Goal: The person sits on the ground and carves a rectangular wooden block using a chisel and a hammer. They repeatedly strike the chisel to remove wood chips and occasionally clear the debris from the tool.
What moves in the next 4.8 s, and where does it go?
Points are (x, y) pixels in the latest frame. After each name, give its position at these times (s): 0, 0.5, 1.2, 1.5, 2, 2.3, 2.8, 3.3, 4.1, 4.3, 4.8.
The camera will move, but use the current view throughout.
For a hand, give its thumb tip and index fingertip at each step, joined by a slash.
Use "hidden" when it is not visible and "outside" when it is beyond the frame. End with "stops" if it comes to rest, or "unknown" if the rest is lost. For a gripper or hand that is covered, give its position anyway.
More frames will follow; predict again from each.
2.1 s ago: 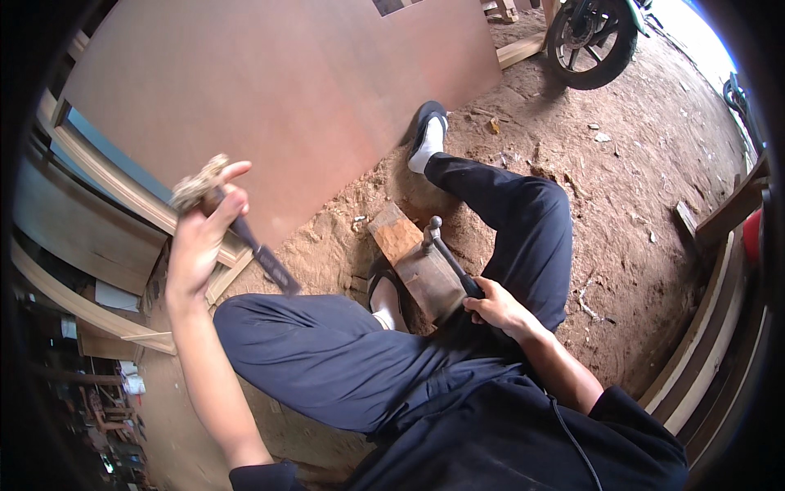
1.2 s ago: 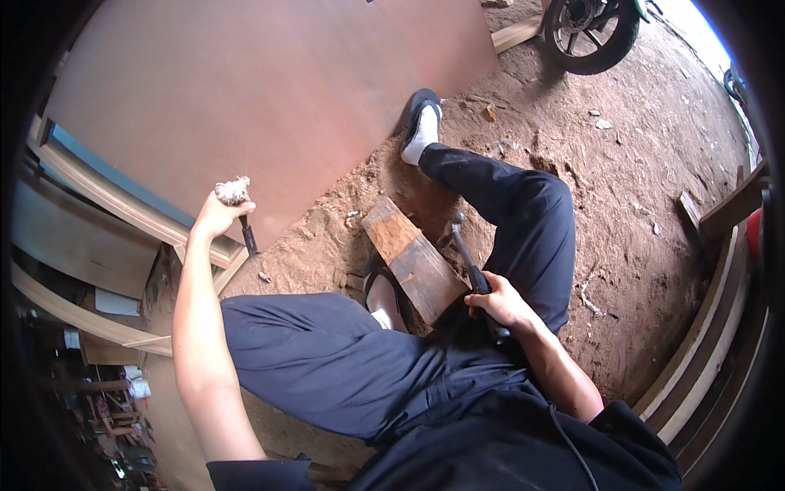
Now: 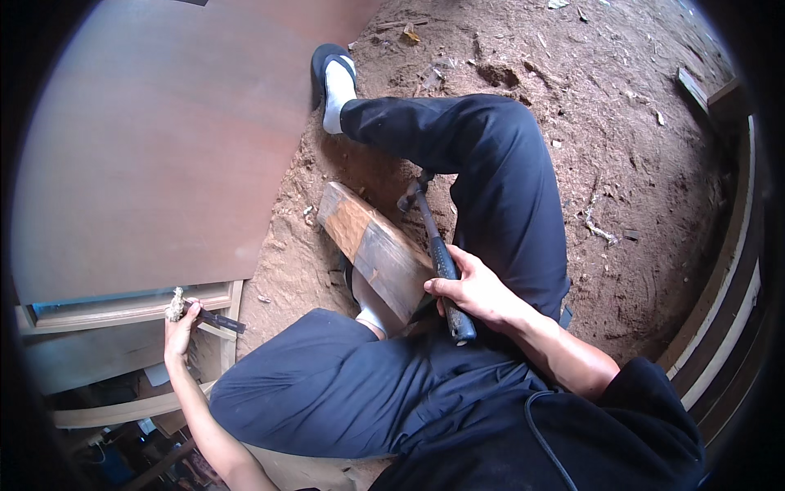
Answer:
chisel with frayed handle: (206, 317) (206, 319) (205, 324) (206, 327) (206, 329) (206, 330) (207, 331) (200, 321) (182, 286) (180, 286) (214, 328)
black-handled hammer: (439, 253) (387, 209) (407, 230) (405, 229) (404, 232) (405, 236) (407, 237) (440, 255) (428, 242) (426, 237) (447, 243)
left hand: (198, 305)/(194, 299) (195, 308)/(192, 302) (194, 315)/(191, 309) (197, 317)/(193, 310) (196, 318)/(193, 311) (197, 319)/(193, 313) (197, 323)/(193, 316) (193, 311)/(190, 307) (185, 279)/(177, 269) (192, 289)/(177, 270) (216, 324)/(190, 303)
right hand: (427, 285)/(428, 256) (396, 240)/(390, 204) (413, 249)/(405, 227) (416, 247)/(407, 231) (415, 250)/(404, 218) (419, 259)/(410, 232) (419, 256)/(411, 232) (421, 239)/(426, 234) (418, 233)/(419, 210) (414, 225)/(431, 197) (439, 225)/(455, 200)

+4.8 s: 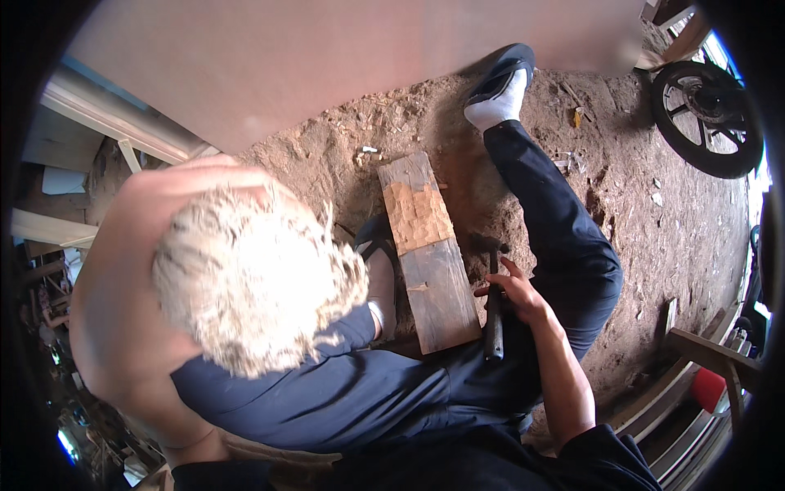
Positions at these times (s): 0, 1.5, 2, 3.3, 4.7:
chisel with frayed handle: (261, 280) (368, 90) (311, 89) (321, 103) (336, 103)
black-handled hammer: (494, 301) (486, 299) (487, 296) (490, 334) (490, 334)
left hand: (262, 269)/(227, 192) (379, 137)/(368, 87) (338, 97)/(332, 69) (344, 102)/(338, 77) (362, 103)/(360, 66)
right hand: (489, 277)/(500, 260) (478, 278)/(487, 260) (482, 277)/(492, 251) (611, 203)/(569, 160) outside

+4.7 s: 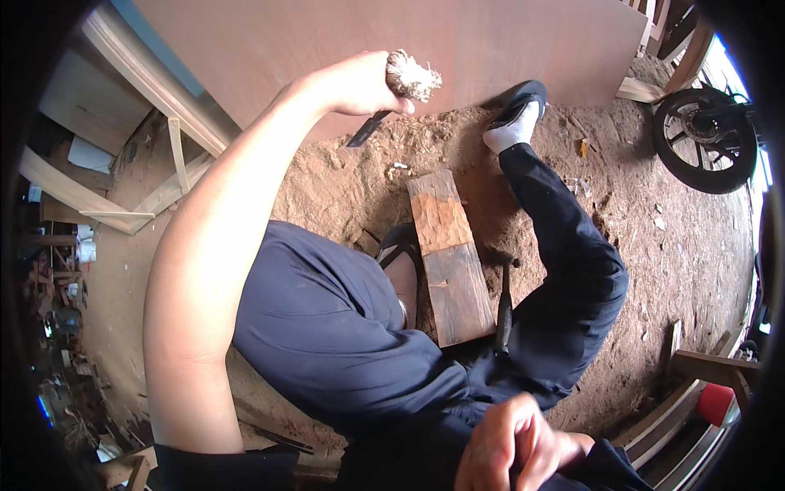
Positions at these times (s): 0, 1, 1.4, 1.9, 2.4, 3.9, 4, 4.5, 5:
chisel with frayed handle: (385, 108) (413, 95) (396, 99) (380, 93) (388, 84) (352, 128) (381, 129) (412, 178) (413, 239)
black-handled hammer: (505, 302) (503, 291) (495, 269) (488, 255) (479, 253) (489, 267) stops
left hand: (407, 110)/(405, 82) (420, 120)/(416, 98) (407, 116)/(407, 92) (389, 107)/(388, 88) (392, 99)/(390, 79) (406, 150)/(390, 108) (405, 136)/(385, 92) (452, 300)/(430, 275) (415, 316)/(407, 308)
right hand: outside/(504, 487) (490, 278)/(515, 246) (486, 270)/(503, 235) (476, 259)/(493, 238) (465, 261)/(480, 244) (392, 193)/(412, 179) (385, 189)/(402, 194) (453, 185)/(445, 189) (464, 204)/(471, 199)

